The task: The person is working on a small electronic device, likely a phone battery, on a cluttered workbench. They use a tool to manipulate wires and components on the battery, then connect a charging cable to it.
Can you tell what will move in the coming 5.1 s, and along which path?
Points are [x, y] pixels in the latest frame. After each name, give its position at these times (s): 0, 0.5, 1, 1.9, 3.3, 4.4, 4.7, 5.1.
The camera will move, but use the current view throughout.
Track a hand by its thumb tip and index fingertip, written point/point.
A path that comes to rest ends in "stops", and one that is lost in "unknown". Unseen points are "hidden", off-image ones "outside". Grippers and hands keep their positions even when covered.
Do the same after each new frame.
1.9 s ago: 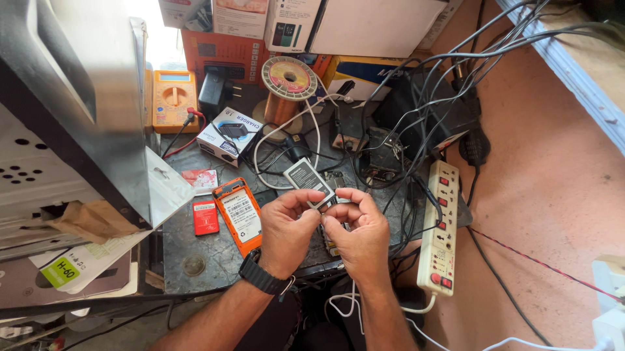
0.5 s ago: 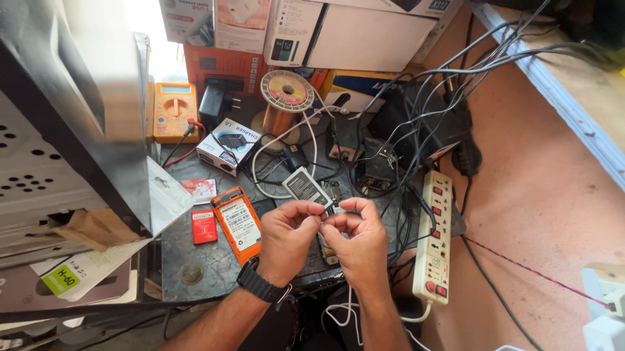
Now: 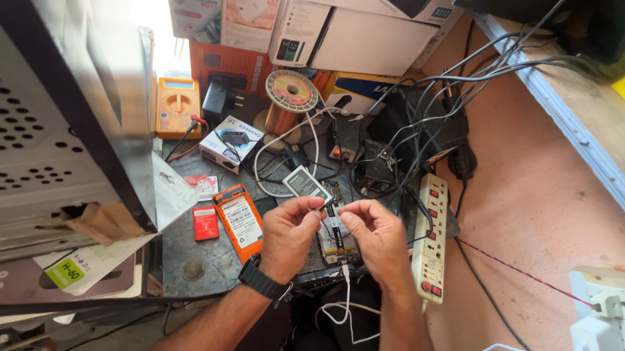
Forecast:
grey phone battery: [307, 188] [309, 187] [310, 190] [313, 193] hidden hidden [286, 198] [286, 198]
thin black wire lead: [334, 214] [331, 224] [339, 227] [335, 228] [343, 217] [341, 224] [350, 226] [342, 228]
left hand: [317, 213]/[322, 203] [319, 212]/[324, 202] [313, 209]/[324, 199] [308, 213]/[329, 203] [319, 209]/[322, 200] [323, 203]/[324, 205] [341, 238]/[349, 226] [333, 222]/[328, 228]
right hand: [345, 217]/[343, 211] [321, 247]/[327, 229] [340, 233]/[347, 220] [339, 235]/[342, 231] [355, 224]/[351, 218] [352, 225]/[344, 228] [354, 227]/[341, 232] [343, 233]/[349, 231]

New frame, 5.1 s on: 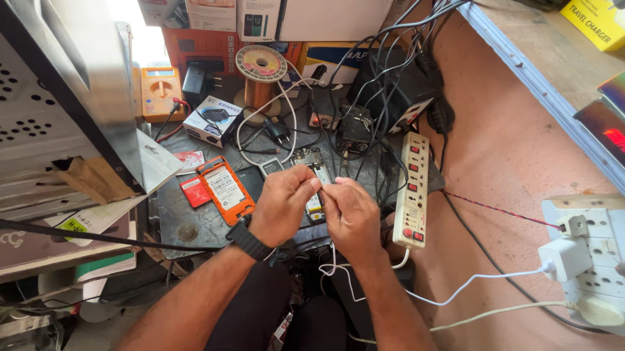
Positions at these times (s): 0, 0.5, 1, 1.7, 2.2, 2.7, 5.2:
thin black wire lead: [322, 187] [327, 185] [322, 187] [322, 153] [318, 164] hidden hidden
left hand: [315, 183]/[311, 190] [322, 193]/[316, 182] [309, 172]/[309, 177] [319, 158]/[307, 158] [304, 158]/[298, 169] [370, 194]/[355, 168] [130, 217]/[101, 173]
right hand: [322, 191]/[327, 188] [333, 186]/[329, 186] [325, 189]/[330, 186] [324, 158]/[323, 154] [324, 170]/[327, 167] [326, 172]/[325, 169] [321, 172]/[320, 172]

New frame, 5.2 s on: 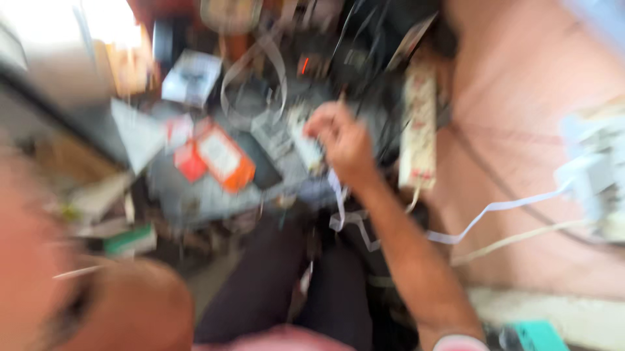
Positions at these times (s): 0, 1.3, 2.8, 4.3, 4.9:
grey phone battery: [271, 135] [271, 135] [264, 129] [281, 91] [280, 92]
thin black wire lead: hidden [327, 143] hidden [311, 111] [311, 116]
left hand: [75, 184]/[13, 133] [377, 326]/[404, 291] [264, 145]/[255, 144] [290, 106]/[297, 99] [281, 92]/[288, 102]
right hand: [315, 122]/[314, 122] [310, 142]/[313, 138] [272, 132]/[274, 133] [314, 113]/[314, 111] [312, 125]/[314, 125]

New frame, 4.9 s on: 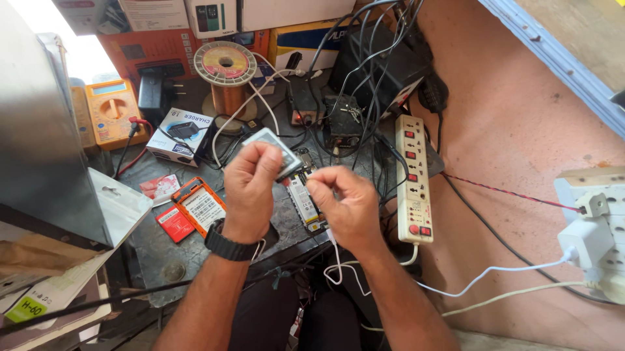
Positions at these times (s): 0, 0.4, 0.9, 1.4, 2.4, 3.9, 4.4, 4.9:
grey phone battery: [275, 151] [284, 152] [279, 153] [292, 163] [296, 161] [296, 162] [293, 159] [272, 146]
thin black wire lead: [307, 175] [308, 167] [304, 164] [300, 188] [301, 191] [301, 194] [299, 191] [306, 192]
left hand: [276, 150]/[283, 159] [293, 163]/[297, 157] [282, 168]/[287, 158] [286, 181]/[294, 166] [291, 186]/[297, 166] [296, 194]/[301, 174] [295, 190]/[299, 169] [280, 178]/[280, 156]
right hand: [308, 184]/[310, 183] [310, 168]/[308, 166] [308, 169]/[306, 167] [303, 193]/[310, 192] [302, 194]/[309, 192] [300, 197]/[309, 194] [298, 197]/[305, 193] [347, 213]/[344, 195]

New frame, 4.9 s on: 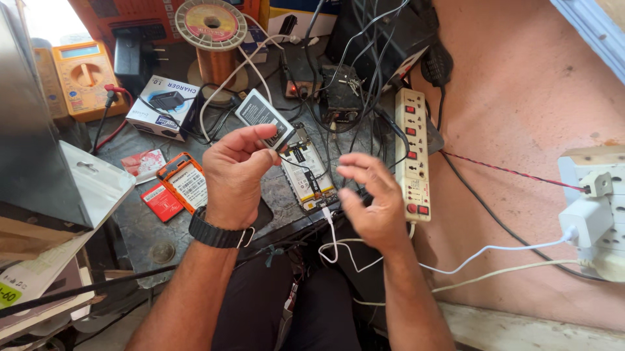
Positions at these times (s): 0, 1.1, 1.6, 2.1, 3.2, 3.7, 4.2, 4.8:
grey phone battery: [265, 118] [269, 123] [264, 124] [254, 124] [275, 134] [260, 122] [267, 126] [267, 129]
thin black wire lead: [301, 168] [289, 157] [281, 155] [293, 151] [293, 158] [289, 151] stops
left hand: [273, 153]/[273, 129] [281, 153]/[280, 133] [272, 151]/[270, 130] [271, 150]/[267, 129] [284, 165]/[288, 147] [276, 151]/[273, 132] [276, 154]/[274, 134] [279, 157]/[276, 135]
right hand: [343, 190]/[341, 171] [294, 166]/[295, 158] [286, 161]/[286, 155] [341, 149]/[340, 141] [319, 126]/[314, 122] [302, 148]/[298, 144] [295, 157]/[296, 156] [294, 154]/[291, 150]

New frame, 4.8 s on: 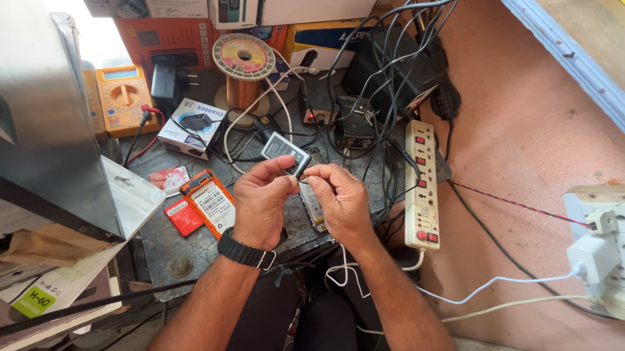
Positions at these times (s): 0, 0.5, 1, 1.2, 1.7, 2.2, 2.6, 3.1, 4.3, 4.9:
right hand: [310, 179]/[308, 175] [315, 181]/[308, 174] [313, 181]/[315, 176] [315, 183]/[319, 178] [302, 182]/[308, 180] [303, 182]/[312, 181] [304, 182]/[312, 181] [305, 182]/[312, 182] [304, 188]/[309, 188] [303, 187]/[308, 187]

